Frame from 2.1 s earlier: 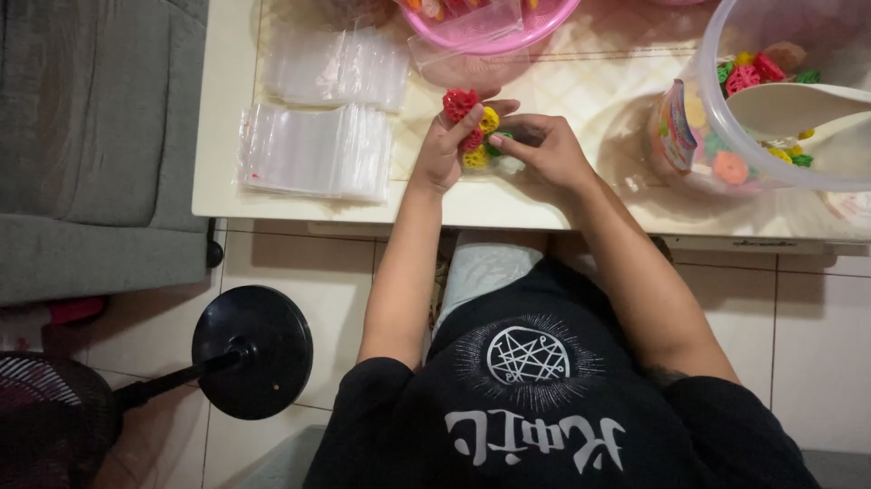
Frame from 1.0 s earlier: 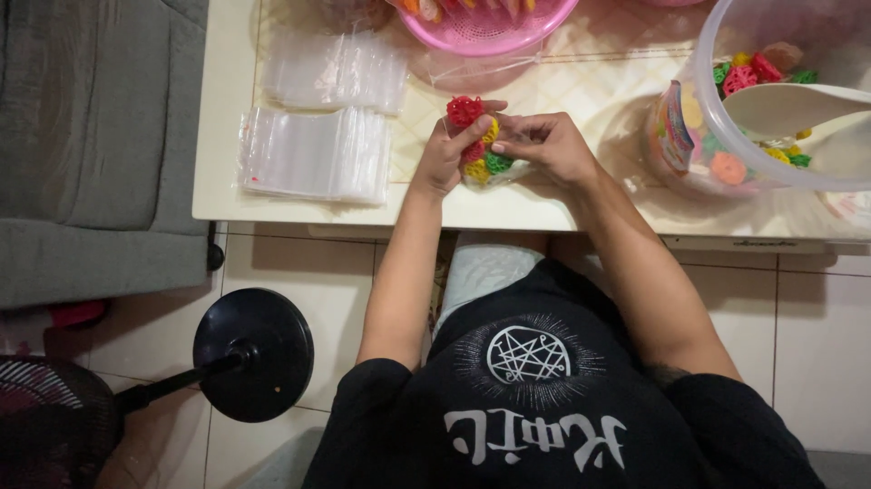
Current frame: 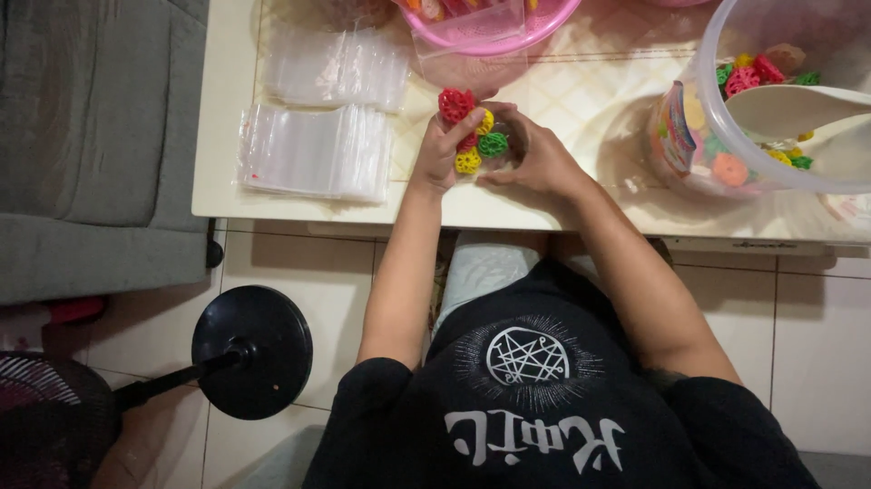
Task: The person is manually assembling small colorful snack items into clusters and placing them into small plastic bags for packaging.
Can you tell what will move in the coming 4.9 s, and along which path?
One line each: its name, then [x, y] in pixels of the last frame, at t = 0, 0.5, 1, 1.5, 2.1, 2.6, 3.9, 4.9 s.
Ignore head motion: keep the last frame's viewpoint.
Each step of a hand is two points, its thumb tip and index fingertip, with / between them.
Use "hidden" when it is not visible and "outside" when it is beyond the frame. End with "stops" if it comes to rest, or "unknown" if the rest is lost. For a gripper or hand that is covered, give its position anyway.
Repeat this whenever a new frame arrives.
clear plastic bag of colorful wheel snacks: [472, 115] [474, 111] [474, 113] [473, 120] [477, 121] [486, 104] stops
right hand: [474, 182]/[484, 116] [474, 181]/[484, 111] [496, 136]/[496, 128] [493, 146]/[492, 136] [486, 153]/[485, 135] [497, 138]/[502, 109] [505, 131]/[507, 108] [500, 128]/[502, 112]

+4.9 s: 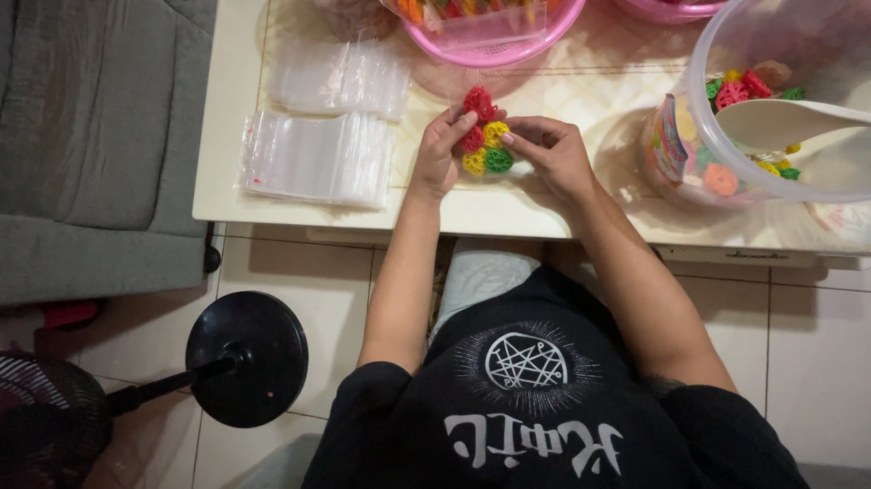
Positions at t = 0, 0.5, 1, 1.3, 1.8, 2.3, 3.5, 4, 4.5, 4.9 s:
clear plastic bag of colorful wheel snacks: [485, 113] [466, 121] [464, 116] [469, 136] [463, 140] [460, 145] [487, 156] [500, 178] [489, 169] [487, 169]
left hand: [481, 108]/[486, 99] [470, 110]/[474, 100] [427, 98]/[467, 77] [415, 106]/[460, 104] [385, 115]/[458, 68] [382, 126]/[464, 70] [527, 197]/[482, 88] [505, 227]/[462, 114] [470, 197]/[447, 155] [473, 217]/[464, 171]
right hand: [500, 138]/[501, 122] [501, 139]/[501, 124] [508, 129]/[504, 121] [516, 129]/[512, 114] [506, 134]/[504, 123] [498, 142]/[505, 137] [548, 134]/[535, 138] [530, 157]/[536, 161] [557, 132]/[548, 143] [530, 168]/[536, 135]

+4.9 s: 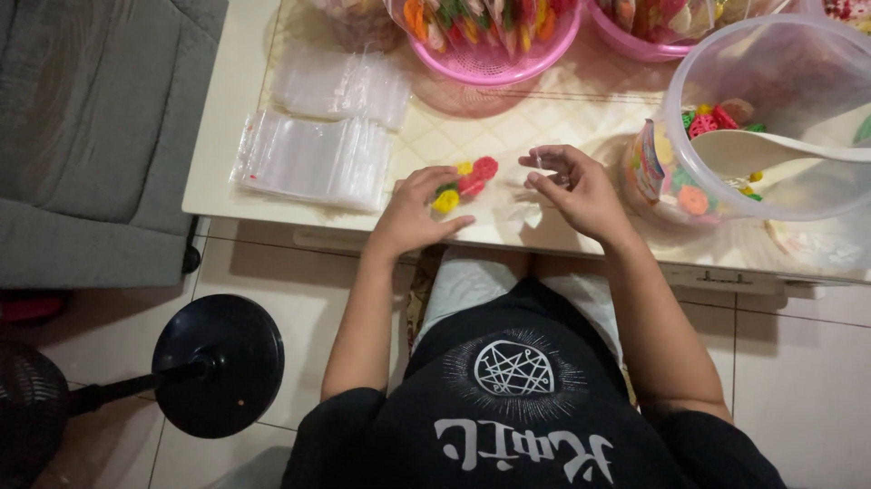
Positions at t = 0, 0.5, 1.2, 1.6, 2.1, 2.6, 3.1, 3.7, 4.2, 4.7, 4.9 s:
clear plastic bag of colorful wheel snacks: [483, 179] [499, 185] [506, 172] [510, 171] [506, 169] [514, 175] [519, 174] [503, 171] [508, 171] stops
white plastic spoon: [768, 148] [768, 148] [804, 121] [773, 118] [753, 136] [767, 126] [758, 101] [802, 67] [748, 174] [744, 154] [742, 166]
red wheel snack: hidden hidden [735, 123] [736, 117] [692, 139] [701, 125] [697, 102] [493, 188] stops
left hand: [468, 224]/[462, 180] [521, 219]/[514, 139] [535, 196]/[524, 118] [537, 197]/[522, 113] [532, 197]/[518, 113] [547, 205]/[529, 111] [553, 207]/[532, 110] [542, 201]/[515, 109] stops
right hand: [524, 180]/[531, 151] [544, 212]/[548, 159] [858, 118]/[859, 141] [818, 114]/[826, 126] [790, 144]/[782, 150] [809, 133]/[831, 144] [799, 110]/[821, 120] [842, 74]/[867, 75] [782, 172]/[782, 181] [780, 156]/[787, 168] [773, 167]/[779, 171]

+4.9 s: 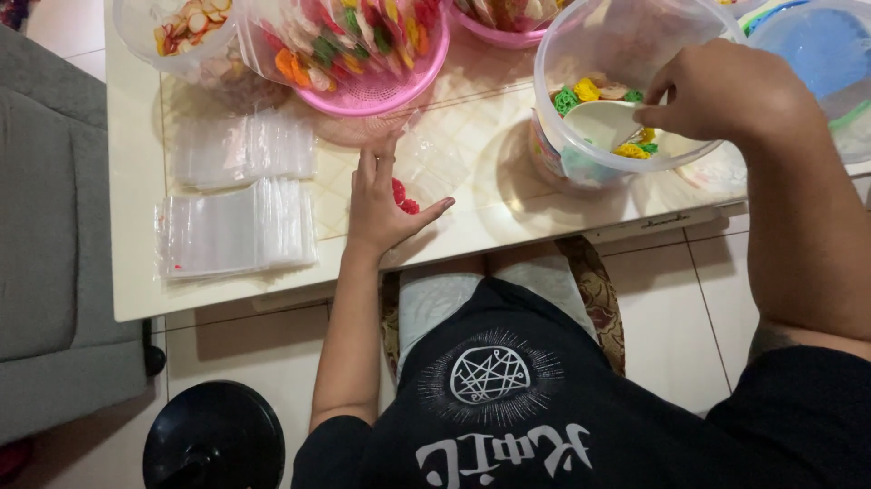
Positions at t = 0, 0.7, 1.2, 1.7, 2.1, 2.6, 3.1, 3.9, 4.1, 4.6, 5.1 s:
clear plastic bag of colorful wheel snacks: [415, 185] [413, 187] [410, 187] [424, 187] [414, 190] [418, 187] [420, 189] [432, 195] stops
white plastic spoon: [622, 121] [616, 120] [635, 100] [544, 91] [634, 21] [623, 122] [643, 86] [640, 34] [617, 101] [616, 99] [626, 79]
green wheel snack: [566, 101] [566, 101] [580, 114] [492, 117] [422, 192] [421, 193] [424, 194] [439, 199] stops
cream wheel snack: hidden hidden hidden hidden hidden hidden [582, 102] [426, 179] stops
left hand: [451, 203]/[398, 129] [448, 204]/[392, 131] [449, 204]/[392, 131] [473, 206]/[410, 113] [463, 204]/[405, 121] [460, 205]/[405, 125] [464, 205]/[409, 123] [477, 210]/[426, 125] stops
right hand: [643, 116]/[652, 118] [633, 114]/[643, 112] [662, 97]/[681, 107] [576, 94]/[593, 94] [660, 27]/[683, 29] [638, 116]/[659, 114] [669, 85]/[692, 91] [662, 39]/[690, 47] [634, 94]/[656, 77] [637, 98]/[654, 100] [656, 82]/[672, 89]

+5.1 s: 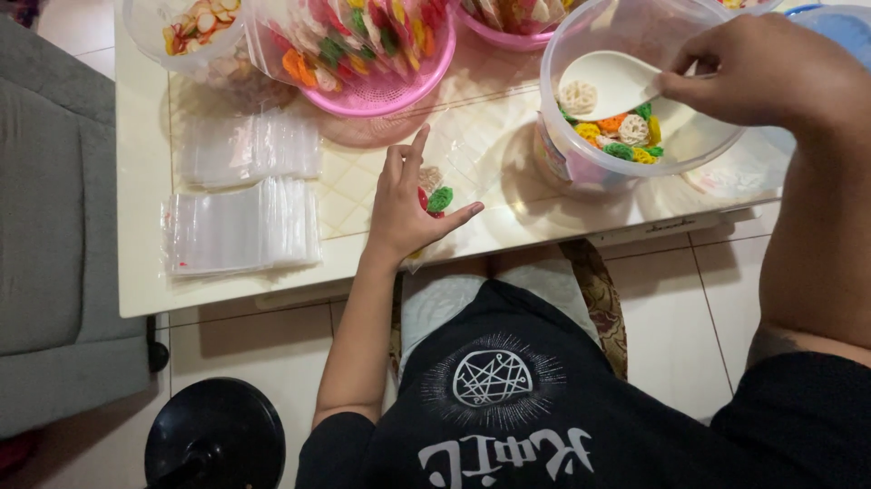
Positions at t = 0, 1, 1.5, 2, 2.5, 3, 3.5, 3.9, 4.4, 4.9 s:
clear plastic bag of colorful wheel snacks: [435, 192] [428, 189] [430, 191] [430, 190] [435, 190] [433, 192] [460, 186] [424, 192] [398, 177] [393, 163]
white plastic spoon: [633, 82] [642, 71] [619, 125] [619, 136] [617, 138] [634, 87] [555, 111] [629, 97] [622, 114] [622, 114]
green wheel snack: [440, 200] [433, 202] [435, 199] [437, 200] [441, 199] [440, 202] [459, 204] [422, 206] [402, 172] [401, 153]
cream wheel snack: [430, 178] [422, 176] [423, 176] [424, 177] [428, 176] [427, 179] [446, 177] [424, 172] [400, 167] [378, 162]
cream wheel snack: [578, 96] [429, 187] [427, 190] [426, 192] [431, 191] [429, 194] [449, 193] [422, 193] [393, 193] [401, 176]
red wheel snack: hidden hidden hidden hidden hidden [580, 99] [484, 166] [432, 181] [389, 147] [380, 132]
left hand: [479, 209]/[427, 124] [469, 206]/[417, 128] [470, 204]/[418, 128] [471, 206]/[419, 129] [476, 206]/[426, 127] [474, 207]/[425, 131] [501, 214]/[443, 120] [462, 209]/[396, 131] [381, 163]/[367, 140] [376, 144]/[361, 135]
right hand: [663, 84]/[679, 92] [670, 79]/[690, 81] [635, 121]/[656, 121] [633, 135]/[647, 131] [623, 146]/[638, 135] [656, 89]/[682, 99] [579, 112]/[615, 110] [654, 102]/[663, 93] [494, 212]/[479, 185] [405, 188]/[402, 174]

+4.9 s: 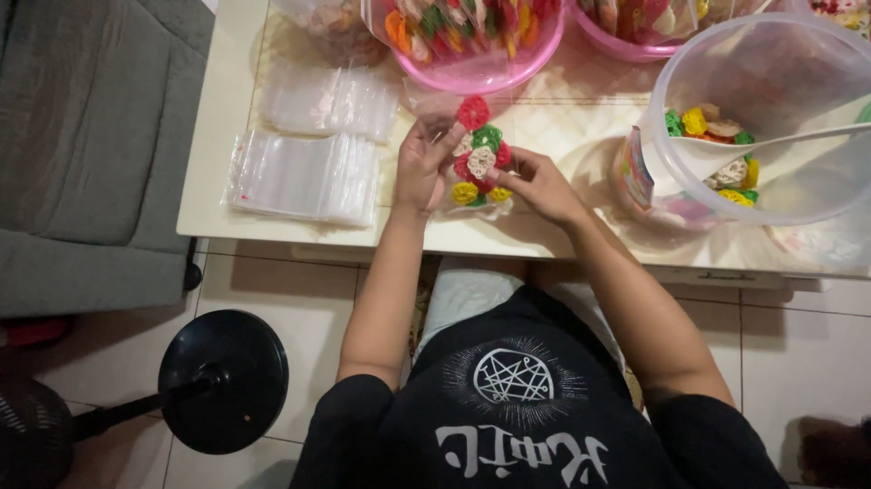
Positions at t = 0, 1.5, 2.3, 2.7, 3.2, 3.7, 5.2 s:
clear plastic bag of colorful wheel snacks: [476, 147] [483, 152] [483, 153] [484, 170] [482, 184] [485, 180] [478, 128]
green wheel snack: [487, 139] [496, 149] [500, 150] [504, 162] [500, 178] [501, 169] [496, 123]
cream wheel snack: [461, 143] [467, 140] [462, 148] [468, 160] [465, 181] [465, 178] [458, 127]
cream wheel snack: [480, 162] [476, 171] [482, 177] [485, 192] [484, 209] [485, 203] [479, 156]
red wheel snack: [472, 113] [490, 119] [482, 126] [487, 140] [482, 158] [478, 152] [474, 102]
left hand: [465, 124]/[453, 111] [482, 171]/[485, 149] [476, 156]/[476, 151] [482, 160]/[484, 151] [479, 156]/[481, 151] [468, 149]/[470, 150] [464, 145]/[467, 135]
right hand: [481, 175]/[480, 160] [483, 181]/[494, 167] [476, 194]/[482, 167] [488, 174]/[496, 170] [480, 196]/[488, 185] [478, 183]/[484, 180] [475, 184]/[483, 168]

